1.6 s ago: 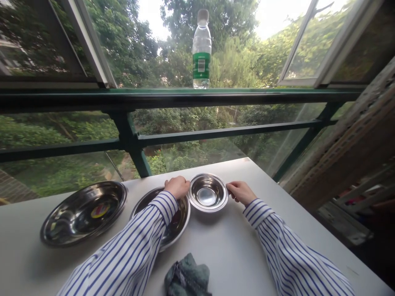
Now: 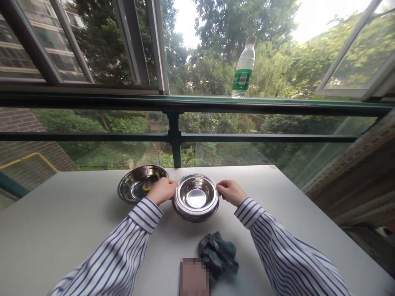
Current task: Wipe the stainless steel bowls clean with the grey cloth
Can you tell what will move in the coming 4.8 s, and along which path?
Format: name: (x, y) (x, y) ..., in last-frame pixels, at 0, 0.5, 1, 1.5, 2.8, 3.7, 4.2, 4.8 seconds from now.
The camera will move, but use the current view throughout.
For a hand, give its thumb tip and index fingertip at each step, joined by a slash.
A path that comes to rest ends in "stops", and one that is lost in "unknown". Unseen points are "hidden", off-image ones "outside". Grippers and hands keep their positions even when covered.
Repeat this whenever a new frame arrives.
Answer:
small stainless steel bowl: (196, 195) (197, 197) (198, 198) (198, 198) (197, 199) (215, 190) (225, 186) (236, 182)
medium stainless steel bowl: (196, 203) (196, 203) (196, 203) (196, 203) (196, 203) (215, 193) (225, 189) (236, 185)
left hand: (176, 186)/(175, 194) (179, 191)/(176, 200) (180, 190)/(176, 199) (179, 190)/(177, 199) (179, 199)/(182, 200) (196, 189)/(200, 190) unknown
right hand: (212, 186)/(213, 187) (212, 190)/(213, 190) (213, 190)/(215, 189) (213, 190)/(215, 188) (219, 196)/(218, 193) (231, 184)/(231, 184) unknown

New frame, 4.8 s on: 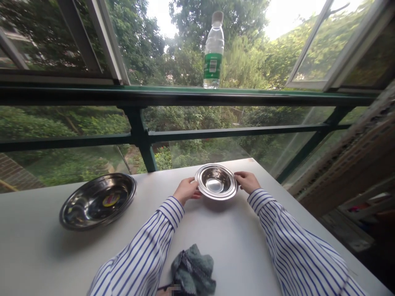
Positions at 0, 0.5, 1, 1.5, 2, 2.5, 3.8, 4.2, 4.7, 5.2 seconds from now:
steel bowl with yellow sticker: (99, 201) (99, 201) (99, 201) (99, 201) (99, 201) (99, 201) (92, 198) (95, 196) (113, 216) (150, 230)
grey cloth: (194, 271) (194, 271) (193, 256) (133, 283) outside outside stops
left hand: (200, 184)/(200, 180) (176, 208)/(178, 203) (145, 248)/(151, 240) (140, 267)/(145, 244) (118, 289)/(129, 261) (78, 228)/(89, 227) (83, 208)/(90, 200) (80, 210)/(82, 208) (101, 217)/(100, 212) (135, 227)/(136, 226)
right hand: (231, 175)/(232, 174) (215, 232)/(208, 217) (215, 248)/(197, 237) (166, 264)/(151, 250) (147, 267)/(147, 249) (155, 200)/(155, 203) unknown

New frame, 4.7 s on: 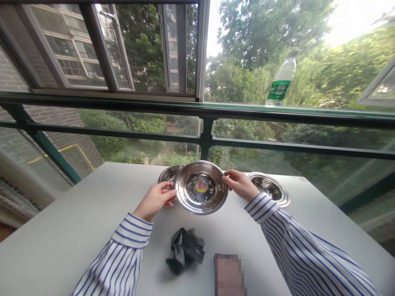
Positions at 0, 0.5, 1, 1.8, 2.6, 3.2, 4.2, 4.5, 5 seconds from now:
steel bowl with yellow sticker: (201, 187) (221, 207) (224, 212) (225, 212) (225, 212) (225, 212) (225, 212) (225, 212) (221, 209)
grey cloth: (185, 250) (185, 250) (185, 250) (187, 252) (193, 260) (214, 240) (224, 224) (237, 210) (239, 211)
left hand: (179, 190)/(175, 187) (198, 205)/(195, 206) (201, 210)/(199, 214) (185, 237)/(182, 229) (178, 237)/(178, 231) (202, 223)/(203, 214) (216, 205)/(216, 198) (200, 203)/(199, 206) (203, 207)/(200, 199)
right hand: (221, 177)/(221, 178) (238, 197)/(236, 199) (239, 202)/(236, 204) (244, 207)/(242, 202) (201, 247)/(198, 216) (218, 226)/(214, 227) (220, 221)/(214, 214) (237, 210)/(234, 202) (241, 214)/(238, 203)

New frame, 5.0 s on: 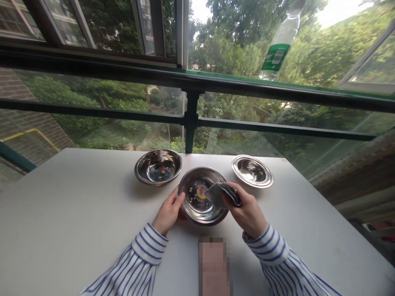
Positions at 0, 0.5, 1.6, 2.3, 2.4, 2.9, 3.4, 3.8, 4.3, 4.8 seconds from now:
grey cloth: (222, 195) (208, 211) (200, 211) (203, 211) (203, 211) (201, 211) (203, 212) (191, 207) (191, 207) (194, 209)
right hand: (225, 196)/(222, 186) (215, 225)/(205, 209) (201, 224)/(193, 212) (204, 226)/(195, 214) (202, 225)/(194, 212) (201, 225)/(192, 212) (201, 225)/(194, 213) (192, 223)/(186, 204) stops

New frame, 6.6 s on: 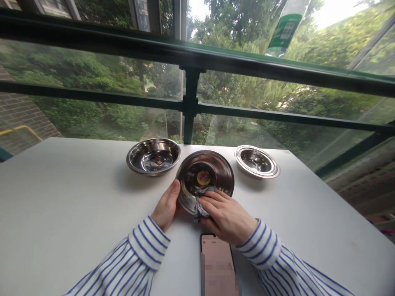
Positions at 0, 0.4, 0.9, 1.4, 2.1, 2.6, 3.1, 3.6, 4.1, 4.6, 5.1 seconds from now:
grey cloth: (205, 204) (196, 208) (196, 206) (190, 204) (196, 208) (196, 209) (199, 206) (198, 207) (191, 204) (189, 204) (194, 207)
right hand: (202, 219)/(195, 203) (197, 222)/(189, 205) (196, 221)/(189, 205) (192, 220)/(186, 202) (195, 219)/(190, 206) (195, 219)/(189, 206) (198, 219)/(189, 203) (197, 219)/(187, 202) (194, 218)/(183, 201) (194, 219)/(183, 201) (197, 221)/(187, 203)

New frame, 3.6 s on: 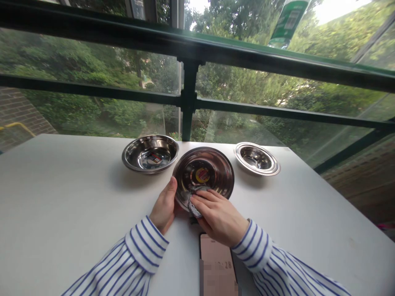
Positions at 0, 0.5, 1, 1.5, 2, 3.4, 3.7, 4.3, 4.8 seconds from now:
grey cloth: (196, 205) (189, 202) (188, 202) (192, 205) (189, 204) (190, 206) (196, 209) (193, 206) (188, 203)

